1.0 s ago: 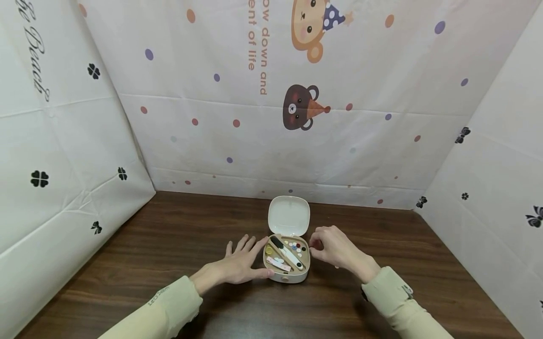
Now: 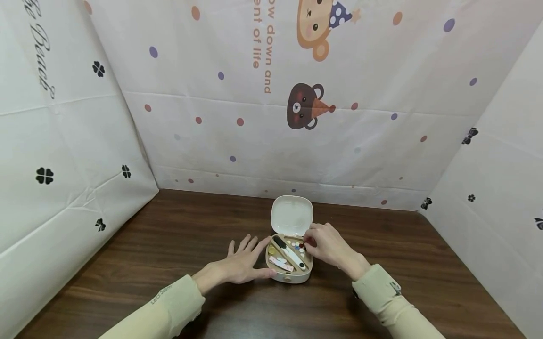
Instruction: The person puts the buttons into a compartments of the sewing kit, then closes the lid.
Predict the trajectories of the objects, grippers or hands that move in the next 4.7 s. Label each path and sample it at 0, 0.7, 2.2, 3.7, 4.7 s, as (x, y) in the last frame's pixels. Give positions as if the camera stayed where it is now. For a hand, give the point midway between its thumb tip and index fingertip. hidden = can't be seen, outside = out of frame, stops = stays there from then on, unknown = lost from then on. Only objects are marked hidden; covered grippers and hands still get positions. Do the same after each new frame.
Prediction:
small pale pink button: (340, 268) (340, 268) hidden (324, 252) (299, 238)
right hand: (308, 247) (331, 257) (343, 271) (327, 255) (301, 244)

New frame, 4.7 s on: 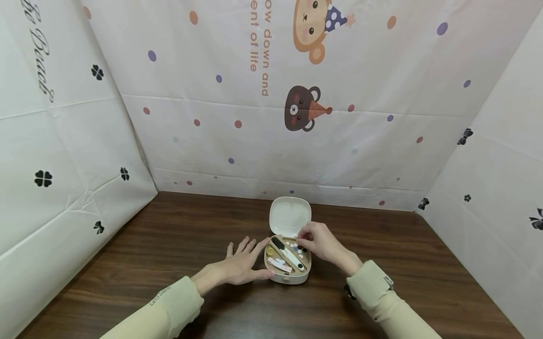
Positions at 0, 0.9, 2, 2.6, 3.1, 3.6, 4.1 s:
right hand: (299, 245) (300, 243) (348, 273) (349, 273) (351, 274) (346, 271) (339, 263)

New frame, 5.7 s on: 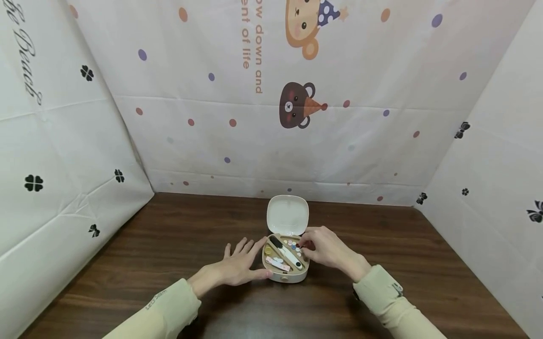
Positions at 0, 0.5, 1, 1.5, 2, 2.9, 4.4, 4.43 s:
right hand: (304, 251) (324, 253) (340, 264) (342, 269) (343, 269) (326, 262) (325, 207) (327, 207)

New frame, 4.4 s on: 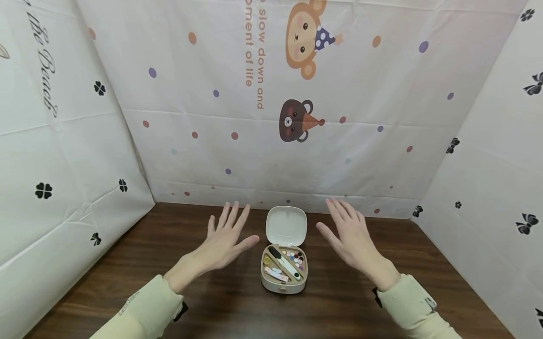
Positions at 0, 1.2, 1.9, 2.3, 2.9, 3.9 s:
white sewing kit lid: (287, 226) (287, 226) (286, 228) (286, 234) (284, 248) (284, 260)
left hand: (254, 223) (262, 264) (268, 270) unknown
right hand: (325, 216) (316, 221) (305, 219) (303, 230) (301, 255) (290, 268)

